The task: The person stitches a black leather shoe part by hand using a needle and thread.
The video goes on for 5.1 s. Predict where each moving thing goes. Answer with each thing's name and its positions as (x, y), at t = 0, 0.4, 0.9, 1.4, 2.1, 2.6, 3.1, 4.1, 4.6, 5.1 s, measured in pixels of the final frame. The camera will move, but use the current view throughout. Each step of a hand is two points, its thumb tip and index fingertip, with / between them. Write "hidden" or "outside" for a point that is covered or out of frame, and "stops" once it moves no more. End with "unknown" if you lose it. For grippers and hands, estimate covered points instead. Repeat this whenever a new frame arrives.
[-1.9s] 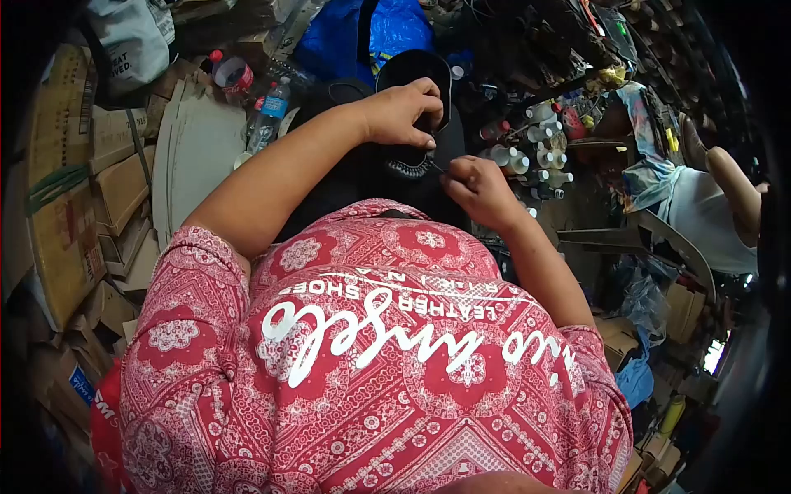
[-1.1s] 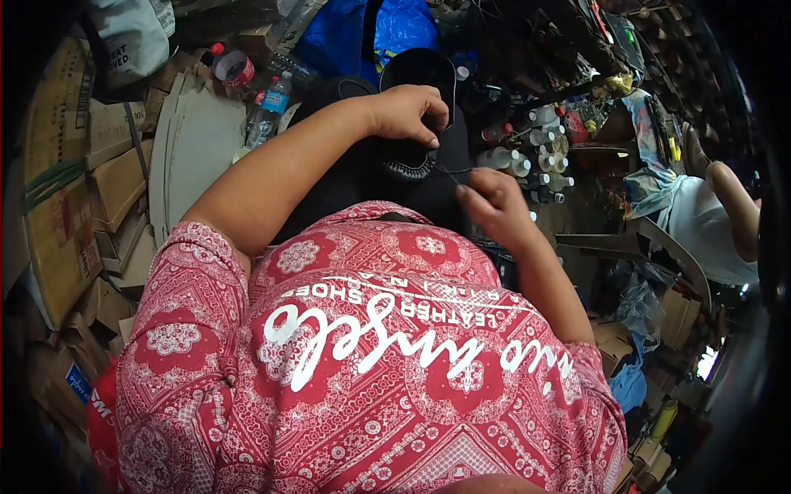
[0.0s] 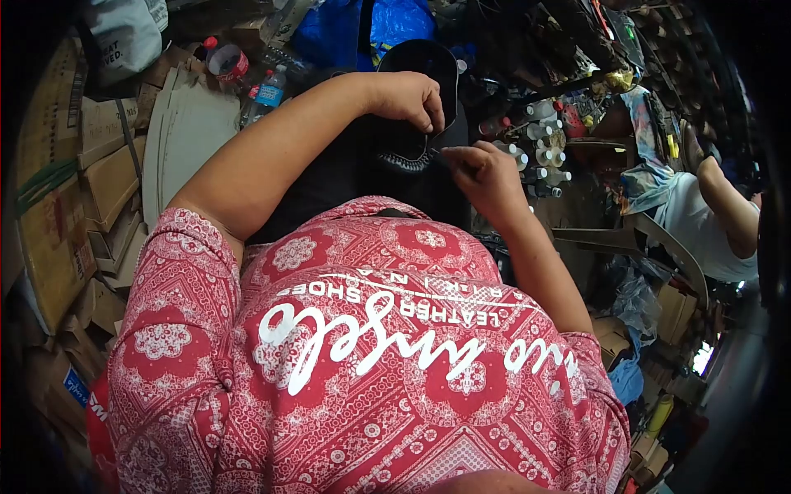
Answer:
needle with black thread: (436, 152) (435, 145) (434, 145) (436, 145) (428, 144) (428, 144) (429, 143) (428, 143) (429, 142) (454, 143)
left hand: (425, 135)/(436, 132) (420, 140)/(437, 133) (420, 139)/(437, 130) (422, 140)/(437, 130) (373, 142)/(390, 139) (391, 146)/(405, 142) (390, 141)/(403, 138) (413, 147)/(413, 136) (399, 143)/(399, 133) (410, 141)/(414, 135)
right hand: (455, 168)/(448, 155) (451, 156)/(443, 145) (452, 156)/(441, 145) (452, 153)/(439, 144) (442, 170)/(432, 151) (449, 162)/(437, 146) (454, 155)/(436, 143) (442, 153)/(437, 140) (442, 148)/(446, 145) (468, 165)/(468, 165)

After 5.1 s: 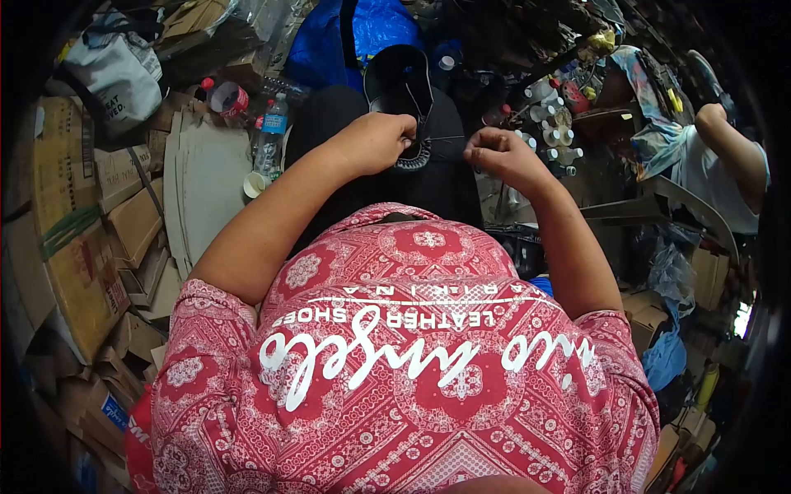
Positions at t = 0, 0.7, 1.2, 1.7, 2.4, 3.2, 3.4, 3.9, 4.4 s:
needle with black thread: (447, 137) (421, 139) (426, 119) (537, 148) (434, 137) (422, 142) (421, 142) (412, 141) (442, 137)
left hand: (405, 143)/(408, 136) (383, 144)/(389, 139) (409, 123)/(418, 134) (293, 117)/(297, 104) (417, 136)/(418, 117) (407, 141)/(424, 132) (406, 143)/(425, 137) (397, 133)/(409, 118) (361, 171)/(362, 142)
right hand: (464, 155)/(465, 156) (453, 141)/(447, 138) (445, 94)/(438, 105) (535, 172)/(531, 160) (449, 139)/(441, 132) (441, 153)/(432, 144) (445, 154)/(430, 146) (437, 144)/(427, 145) (462, 134)/(457, 141)

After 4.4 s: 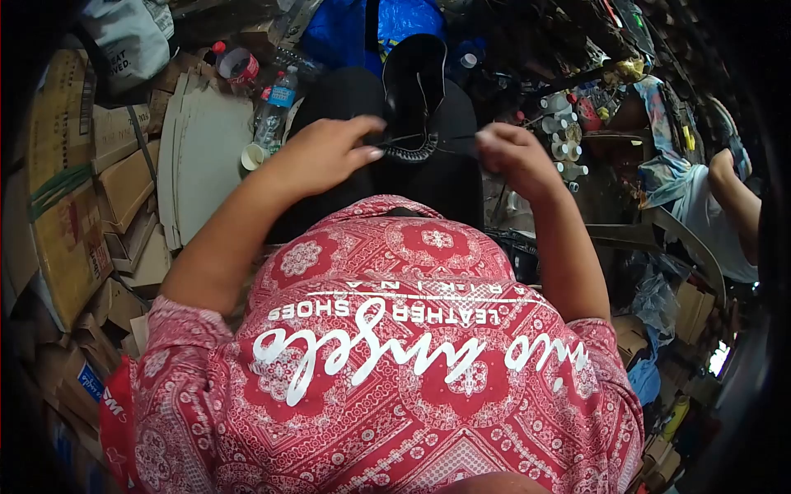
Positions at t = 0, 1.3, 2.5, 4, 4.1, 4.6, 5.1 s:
needle with black thread: (460, 137) hidden (468, 162) (446, 141) stops
left hand: (370, 159)/(376, 129) (391, 172)/(399, 146) (441, 133)/(437, 109) (433, 136)/(444, 126) (431, 136)/(443, 126) (437, 136)/(449, 126) (437, 134)/(450, 125)
right hand: (480, 138)/(473, 143) (431, 93)/(443, 77) (478, 179)/(493, 187) (462, 152)/(452, 141) stops

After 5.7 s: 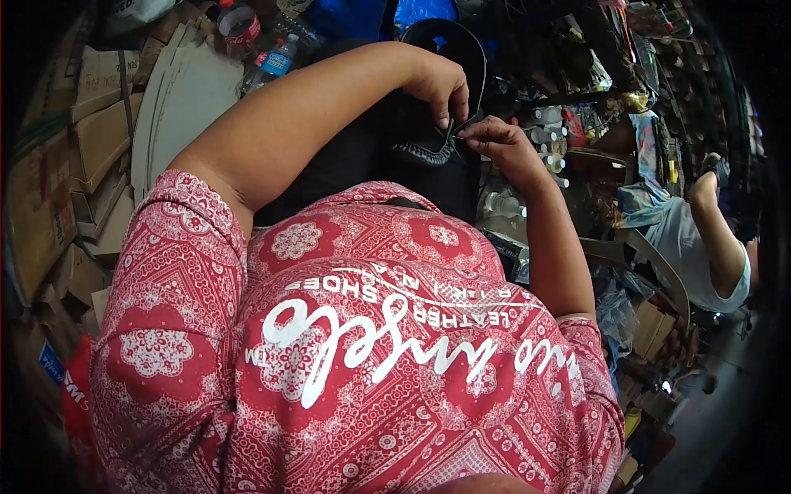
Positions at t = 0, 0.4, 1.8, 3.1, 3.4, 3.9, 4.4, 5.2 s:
black leather shoe upper: (436, 96) (441, 96) (447, 94) (444, 92) (445, 91) (447, 89) (448, 86) (481, 88)
needle with black thread: (455, 136) (447, 135) (441, 133) (448, 134) (444, 134) (462, 145) (459, 132) (487, 105)
left hand: (437, 128)/(457, 119) (409, 68)/(438, 68) (409, 123)/(424, 120) (431, 137)/(427, 127) (428, 133)/(426, 123) (428, 130)/(428, 131) (428, 128)/(428, 126) (462, 107)/(457, 117)
right hand: (467, 146)/(458, 137) (464, 152)/(461, 140) (472, 150)/(454, 137) (458, 145)/(453, 130) (451, 139)/(456, 137) (469, 161)/(474, 158) (482, 136)/(478, 121) (512, 88)/(502, 89)

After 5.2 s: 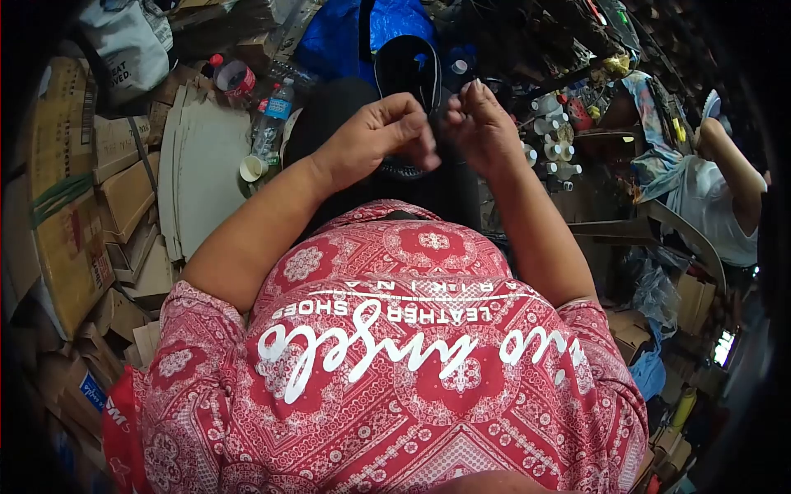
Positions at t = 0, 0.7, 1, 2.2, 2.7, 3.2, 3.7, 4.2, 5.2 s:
black leather shoe upper: (407, 90) (407, 90) (416, 106) (405, 110) stops
needle with black thread: (452, 109) (450, 128) (442, 141) (425, 144) (456, 142) (447, 146) (447, 142) (443, 147) (442, 136)
left hand: (422, 117)/(422, 127) (411, 133)/(419, 89) (423, 134)/(424, 106) (413, 136)/(423, 123) (351, 172)/(353, 156) (340, 63)/(330, 97) (394, 176)/(398, 144) (397, 173)/(416, 153) (428, 127)/(429, 117)
right hand: (476, 86)/(468, 89) (467, 137)/(460, 125) (456, 142)/(451, 133) (450, 153)/(439, 151) (473, 143)/(469, 151) (467, 168)/(485, 173) (474, 125)/(469, 125) (456, 159)/(467, 156) (462, 143)/(450, 136)

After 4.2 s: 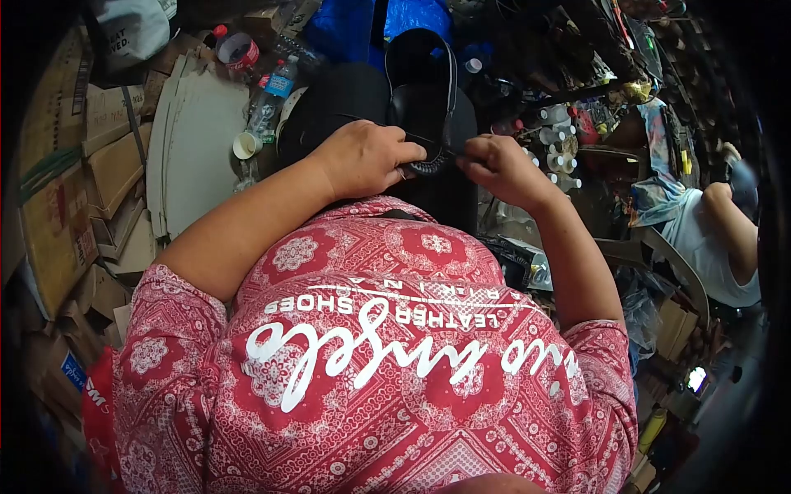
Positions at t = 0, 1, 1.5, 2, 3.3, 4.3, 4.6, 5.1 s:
needle with black thread: (450, 152) (451, 140) (448, 141) (445, 140) (436, 141) (440, 145) (450, 140) (468, 142)
left hand: (398, 173)/(421, 154) (438, 128)/(439, 117) (437, 130)/(446, 127) (432, 134)/(445, 124) (404, 141)/(414, 136) (430, 146)/(426, 134) (403, 139)/(403, 131) (420, 144)/(423, 139)
right hand: (462, 166)/(473, 164) (471, 150)/(460, 140) (471, 148)/(459, 139) (459, 148)/(452, 140) (465, 151)/(448, 141) (448, 149)/(448, 142) (463, 145)/(468, 143) (483, 152)/(485, 152)

